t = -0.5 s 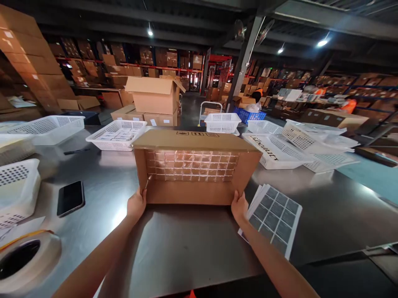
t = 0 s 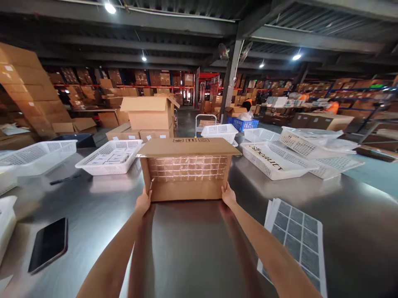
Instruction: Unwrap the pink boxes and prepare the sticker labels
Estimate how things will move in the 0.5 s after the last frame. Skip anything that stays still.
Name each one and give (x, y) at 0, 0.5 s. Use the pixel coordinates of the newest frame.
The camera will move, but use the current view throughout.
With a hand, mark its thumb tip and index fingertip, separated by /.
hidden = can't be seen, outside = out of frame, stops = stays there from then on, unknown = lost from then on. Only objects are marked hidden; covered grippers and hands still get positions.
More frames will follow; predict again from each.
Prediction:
open brown cardboard carton: (188, 170) (187, 161)

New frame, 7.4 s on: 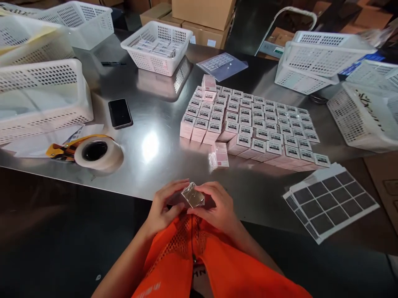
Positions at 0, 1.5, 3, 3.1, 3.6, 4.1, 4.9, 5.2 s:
small pink box: (193, 196) (204, 206) (204, 203) (207, 204) (199, 200) (226, 199) (222, 180) (217, 190)
clear plastic wrapper: hidden hidden hidden hidden hidden hidden (215, 183) (204, 187)
left hand: (186, 199)/(190, 185) (197, 211)/(198, 196) (201, 213)/(196, 202) (202, 214)/(198, 203) (195, 208)/(188, 187) (220, 205)/(230, 197) (208, 177)/(202, 179) (201, 175)/(193, 179)
right hand: (188, 210)/(194, 190) (220, 212)/(213, 209) (247, 198)/(254, 197) (227, 203)/(227, 198) (223, 220)/(222, 220) (229, 204)/(227, 205) (226, 198)/(231, 178) (218, 203)/(225, 192)

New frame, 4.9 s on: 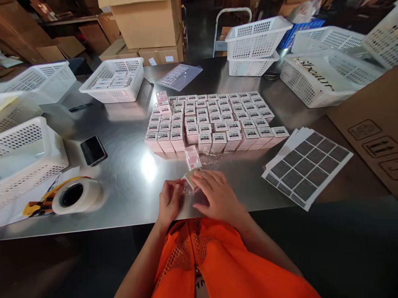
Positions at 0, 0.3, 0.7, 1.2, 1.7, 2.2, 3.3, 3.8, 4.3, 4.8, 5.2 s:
small pink box: (192, 182) (186, 193) (206, 190) (139, 196) (121, 193) stops
small pink box: (193, 158) (193, 158) (193, 158) (193, 158) (183, 174) (163, 226) (183, 219) (175, 244) (169, 214) (166, 206) (179, 201)
clear plastic wrapper: (185, 187) (174, 194) (158, 219) (136, 238) hidden hidden hidden hidden hidden hidden hidden
left hand: (177, 183)/(176, 186) (166, 184)/(165, 190) (157, 195)/(150, 189) (142, 205)/(132, 206) (148, 205)/(138, 194) (165, 225)/(176, 219) (187, 235)/(181, 233) (165, 247)/(179, 232) (166, 218)/(176, 205) (156, 201)/(172, 208) (168, 200)/(171, 210)
right hand: (198, 197)/(195, 178) (189, 205)/(192, 193) (217, 194)/(217, 166) (188, 178)/(197, 158) (179, 188)/(186, 168) (183, 210)/(172, 206) (185, 224)/(191, 229) (215, 214)/(216, 215) (190, 217)/(184, 205) (203, 198)/(194, 198) (183, 217)/(183, 185)

